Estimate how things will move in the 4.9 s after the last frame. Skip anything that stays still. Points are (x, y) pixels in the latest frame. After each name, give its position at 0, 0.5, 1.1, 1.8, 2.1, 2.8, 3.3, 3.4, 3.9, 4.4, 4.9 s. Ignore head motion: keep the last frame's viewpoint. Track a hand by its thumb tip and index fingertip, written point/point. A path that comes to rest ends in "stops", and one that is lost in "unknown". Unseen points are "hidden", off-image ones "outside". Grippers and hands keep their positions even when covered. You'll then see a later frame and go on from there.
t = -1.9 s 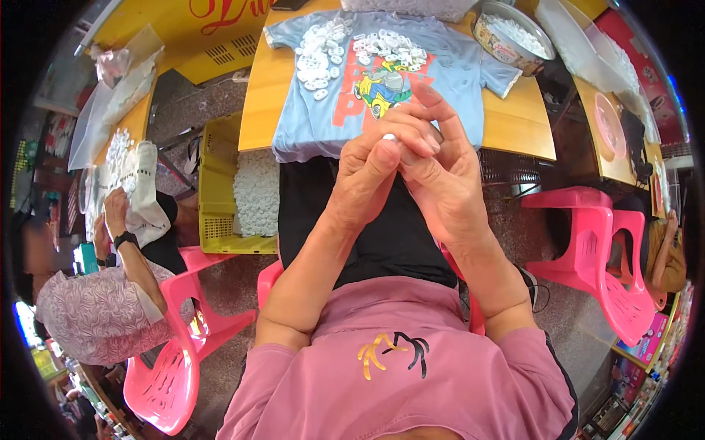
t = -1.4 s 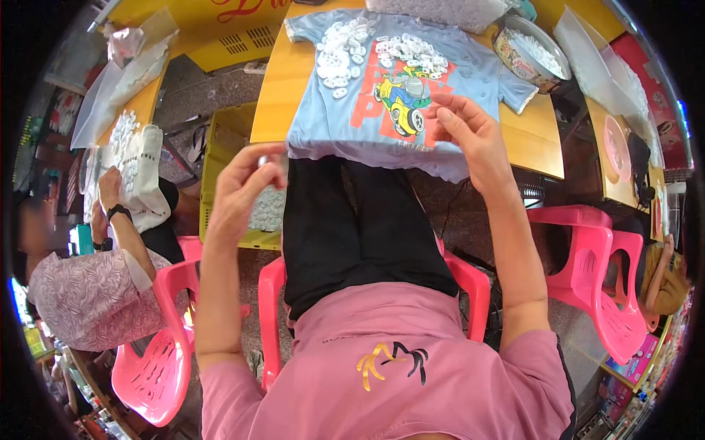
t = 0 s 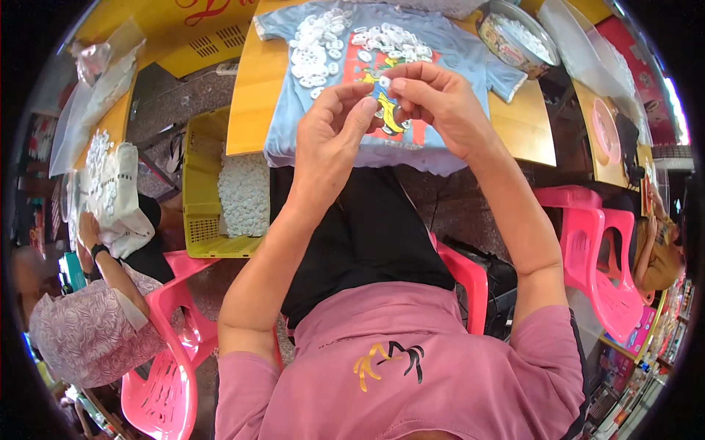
white two-ring cord lock plunger: (384, 82) (400, 118) (418, 142) (423, 125) (420, 127) (414, 126) (399, 135) (400, 136) (414, 138) (424, 143) (425, 145)
left hand: (373, 101)/(373, 93) (396, 120)/(395, 121) (414, 146)/(410, 143) (418, 125)/(417, 124) (415, 126)/(415, 123) (413, 129)/(409, 123) (399, 137)/(396, 131) (401, 141)/(397, 134) (414, 140)/(410, 137) (423, 145)/(419, 142) (425, 150)/(419, 147)
right hand: (399, 82)/(385, 78) (411, 122)/(404, 115) (427, 148)/(429, 142) (483, 83)/(482, 77) (476, 86)/(478, 81) (459, 86)/(453, 81) (466, 103)/(463, 96) (466, 106)/(464, 99) (449, 113)/(446, 118) (436, 129)/(429, 140) (433, 134)/(435, 134)

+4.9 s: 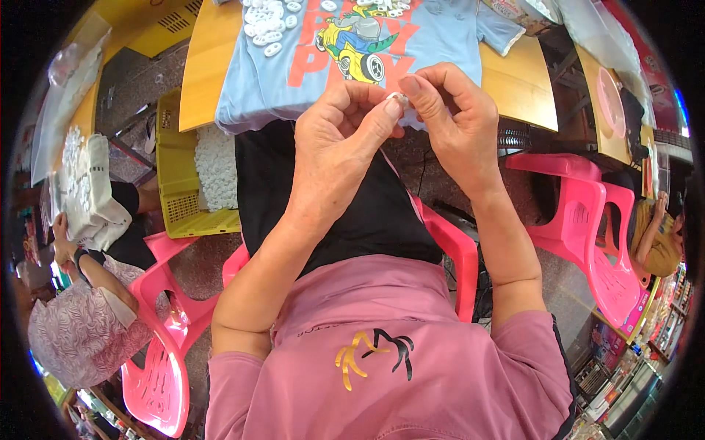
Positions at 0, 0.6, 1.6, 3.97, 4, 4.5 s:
white two-ring cord lock plunger: (397, 98) (394, 98) (398, 122) (389, 124) (390, 126) (378, 131)
left hand: (396, 103)/(391, 100) (398, 103)/(392, 102) (399, 129)/(396, 127) (388, 127)/(385, 130) (388, 128)/(385, 131) (380, 136)/(376, 137)
right hand: (407, 84)/(410, 85) (405, 87)/(411, 91) (405, 116)/(420, 112) (408, 123)/(417, 119) (408, 126)/(417, 122) (392, 137)/(403, 133)

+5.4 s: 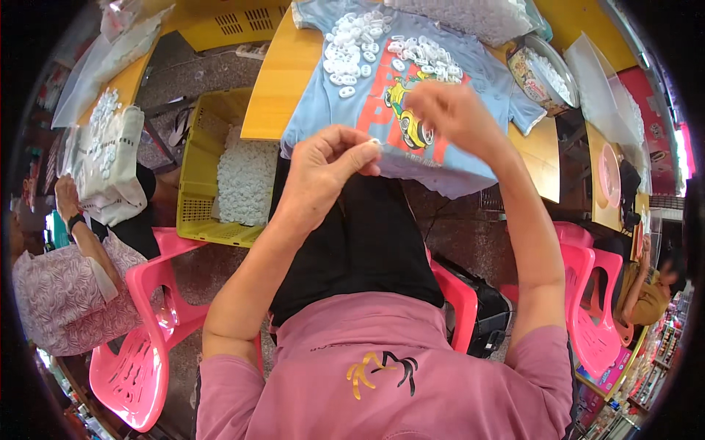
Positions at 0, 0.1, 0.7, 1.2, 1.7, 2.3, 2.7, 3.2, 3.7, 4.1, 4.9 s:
white two-ring cord lock plunger: (374, 142) (365, 137) (363, 131) (403, 161) (409, 170) (406, 163) (409, 159) (407, 167) (404, 175) (402, 182) (389, 165)
white oval cord lock shell: (399, 65) (399, 65) (394, 48) (428, 138) (425, 155) (412, 156) (417, 151) (409, 191) (416, 205) (409, 172) (458, 146)
tiny metal spring: (382, 144) (374, 138) (372, 126) (411, 159) hidden hidden hidden hidden hidden hidden hidden
left hand: (372, 147)/(371, 146) (363, 143)/(363, 142) (361, 133)/(361, 132) (398, 163)/(397, 161) (406, 174)/(403, 169) (406, 170)/(403, 170) (404, 166)/(402, 148) (415, 207)/(444, 190) (424, 221)/(449, 209) (371, 170)/(406, 152) (385, 156)/(385, 162)
right hand: (414, 99)/(414, 107) (415, 74)/(419, 81) (394, 63)/(396, 52) (445, 139)/(422, 120) (436, 164)/(421, 142) (422, 170)/(413, 149) (432, 162)/(419, 133) (431, 200)/(440, 129) (433, 217)/(452, 145) (426, 186)/(443, 130) (462, 148)/(450, 138)

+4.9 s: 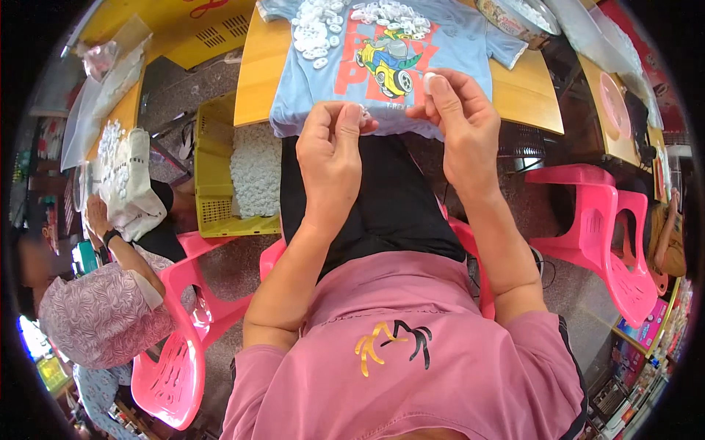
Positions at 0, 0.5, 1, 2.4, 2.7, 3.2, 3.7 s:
white two-ring cord lock plunger: (365, 114) (370, 114) (373, 114) (380, 109) (380, 112) (384, 123) hidden
white oval cord lock shell: (428, 82) (401, 100) (408, 89) hidden (424, 73) stops
left hand: (357, 106)/(361, 114) (355, 101)/(369, 109) (361, 104)/(370, 114) (374, 111)/(381, 113) (379, 116)/(380, 121) (379, 126)/(372, 126) unknown
right hand: (429, 81)/(418, 76) (414, 90)/(391, 83) (415, 86)/(406, 78) (399, 107)/(404, 97) (395, 116)/(403, 105) (395, 119)/(393, 131) (430, 75)/(432, 64)

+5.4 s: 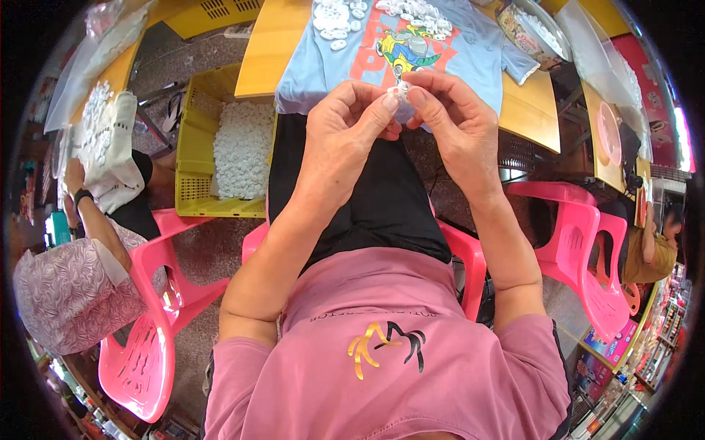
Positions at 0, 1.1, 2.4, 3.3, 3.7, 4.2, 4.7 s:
white two-ring cord lock plunger: (394, 93) (405, 96) (403, 117) (409, 122) (403, 120) (412, 118) (403, 114)
white oval cord lock shell: (404, 90) (416, 88) (421, 111) (426, 116) (454, 96) (436, 109) (427, 110)
left hand: (392, 97)/(392, 105) (387, 90)/(413, 82) (418, 122)/(436, 90) (405, 124)/(400, 136) (400, 122)/(405, 133) (406, 119)/(416, 131) (394, 110)/(396, 110)
right hand: (417, 94)/(410, 78) (432, 88)/(418, 51) (433, 117)/(419, 61) (429, 120)/(418, 103) (454, 103)/(442, 78) (443, 106)/(418, 88) (434, 109)/(410, 92)

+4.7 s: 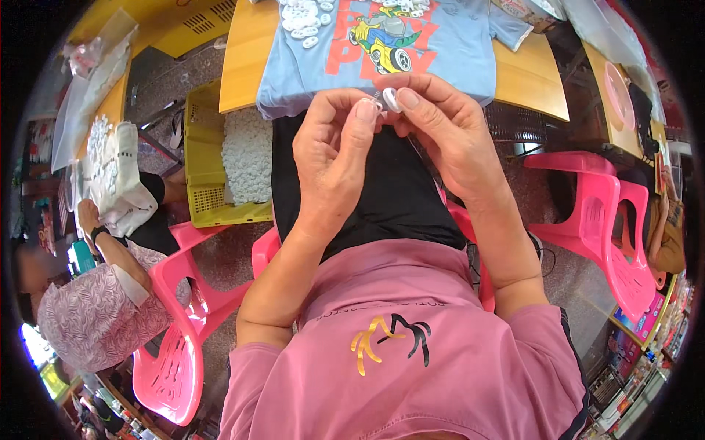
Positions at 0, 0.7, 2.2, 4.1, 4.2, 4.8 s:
white two-ring cord lock plunger: (377, 106) (377, 103) (377, 108) (384, 113) (384, 114) (385, 120)
white oval cord lock shell: (392, 99) (407, 83) (391, 95) (391, 104) (390, 105) (388, 112)
left hand: (365, 104)/(370, 102) (374, 106)/(379, 104) (376, 110)/(374, 113) (375, 116)/(385, 92) (376, 115)/(388, 90) (376, 121)/(419, 106)
right hand: (408, 94)/(382, 80) (424, 82)/(395, 64) (404, 101)/(392, 80) (409, 106)/(398, 60) (408, 107)/(399, 60) (410, 120)/(411, 57)

